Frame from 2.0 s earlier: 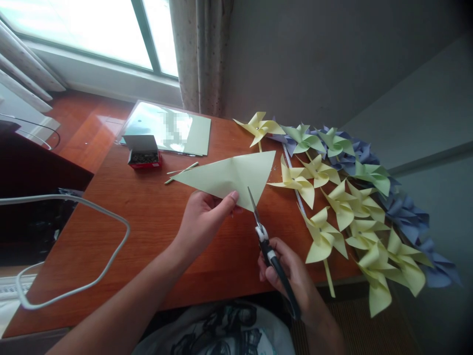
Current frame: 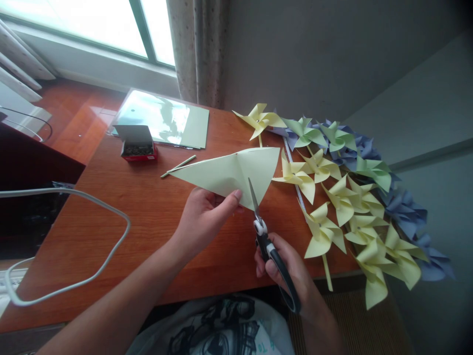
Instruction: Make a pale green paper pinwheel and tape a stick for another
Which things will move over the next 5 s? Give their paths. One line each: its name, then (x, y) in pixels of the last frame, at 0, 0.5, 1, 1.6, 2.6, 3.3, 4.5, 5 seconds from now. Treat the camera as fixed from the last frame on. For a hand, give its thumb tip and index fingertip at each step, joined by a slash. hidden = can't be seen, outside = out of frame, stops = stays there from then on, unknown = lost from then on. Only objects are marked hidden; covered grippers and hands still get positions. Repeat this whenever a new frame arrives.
left hand: (242, 193)/(242, 206) (242, 194)/(242, 207) (243, 194)/(242, 207) (243, 194)/(242, 208) (242, 193)/(243, 205) (244, 193)/(243, 207) (239, 188)/(237, 194) (245, 192)/(242, 198)

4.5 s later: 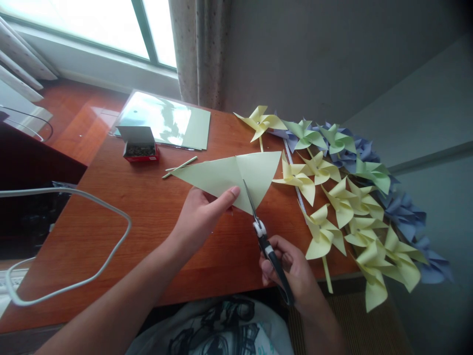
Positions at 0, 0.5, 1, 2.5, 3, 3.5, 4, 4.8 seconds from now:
pale green paper with diagonal creases: (235, 177) (238, 183) (238, 184) (235, 177) (244, 189) stops
black and white scissors: (261, 232) (262, 232) (262, 230) (271, 240) (267, 231) (262, 228) stops
left hand: (240, 189)/(239, 195) (246, 193)/(243, 200) (249, 197)/(247, 196) (244, 193)/(242, 186) (254, 203)/(254, 200) (254, 202)/(251, 212) (251, 199)/(251, 209) (253, 203)/(250, 206)
right hand: (258, 262)/(264, 260) (265, 264)/(263, 258) (265, 261)/(263, 257) (285, 275)/(275, 268) (278, 263)/(270, 261) (268, 260)/(263, 256) (262, 258)/(257, 253) (263, 257)/(258, 254)

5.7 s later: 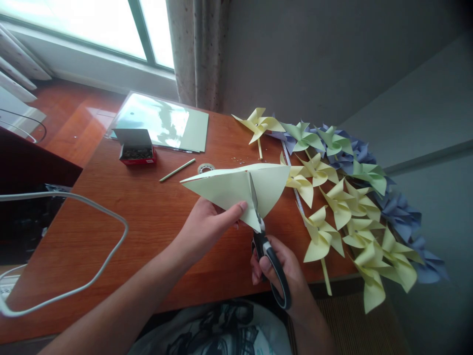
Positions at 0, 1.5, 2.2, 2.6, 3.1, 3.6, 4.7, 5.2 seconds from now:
pale green paper with diagonal creases: (242, 190) (236, 188) (237, 190) (212, 177) (165, 153) (178, 160) (193, 166) (196, 168)
black and white scissors: (260, 232) (258, 233) (259, 233) (255, 241) (258, 214) (242, 212) (263, 204) (265, 203)
left hand: (251, 208)/(247, 206) (242, 195)/(243, 190) (243, 195)/(242, 191) unknown
right hand: (258, 257)/(255, 254) (255, 261)/(258, 262) (258, 265)/(259, 263) (258, 283)/(257, 269) (258, 249)/(255, 234) (251, 241)/(250, 227) (269, 229)/(274, 215) (275, 228)/(278, 214)

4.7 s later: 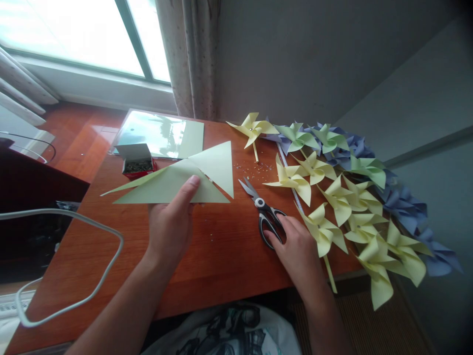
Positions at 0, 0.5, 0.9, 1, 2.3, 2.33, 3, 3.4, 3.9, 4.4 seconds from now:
pale green paper with diagonal creases: (188, 176) (192, 177) (200, 183) (203, 184) (241, 232) (239, 234) (228, 243) (230, 247) (233, 241) (234, 241)
right hand: (269, 230)/(274, 216) (275, 229)/(277, 215) (273, 228)/(274, 218) (271, 224)/(274, 214) (255, 211)/(255, 210) (254, 212)/(254, 211) (247, 202)/(245, 201) (249, 206)/(242, 208) (249, 204)/(243, 207) (251, 201)/(248, 197)

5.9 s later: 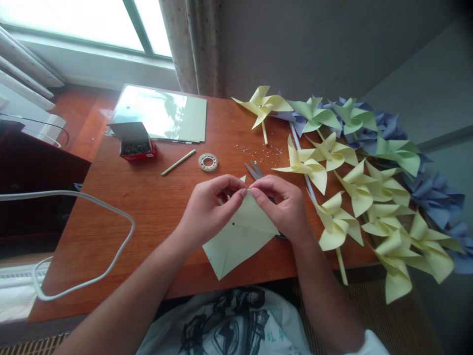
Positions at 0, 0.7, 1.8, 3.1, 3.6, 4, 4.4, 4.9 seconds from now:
pale green paper with diagonal creases: (236, 231) (236, 231) (235, 231) (232, 228) (238, 227) (239, 226) (239, 224) (238, 219)
left hand: (250, 193)/(248, 194) (246, 194)/(246, 199) (244, 193)/(245, 197) (241, 191)/(243, 194) stops

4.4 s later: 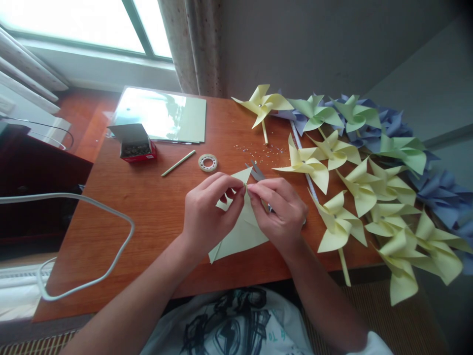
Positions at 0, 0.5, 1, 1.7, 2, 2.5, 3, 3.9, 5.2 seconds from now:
pale green paper with diagonal creases: (239, 225) (237, 220) (241, 224) (238, 224) (238, 229) (236, 231) (239, 235) (241, 232) (234, 226)
black and white scissors: (266, 189) (266, 189) (266, 189) (270, 194) (271, 193) (286, 190) (272, 200) (273, 205) (274, 189)
left hand: (241, 192)/(244, 195) (241, 189)/(244, 193) (247, 195)/(250, 199) (244, 192)/(245, 194) (245, 193)/(244, 195) (244, 193)/(245, 196) (250, 199)/(252, 199) (248, 200)/(254, 203) (251, 195)/(242, 196)
right hand: (253, 195)/(244, 190) (255, 195)/(243, 190) (254, 192)/(252, 194) (280, 210)/(281, 200) (278, 215)/(284, 203) (284, 221)/(291, 191) (274, 225)/(278, 190) (278, 228)/(281, 192) (270, 210)/(277, 188)

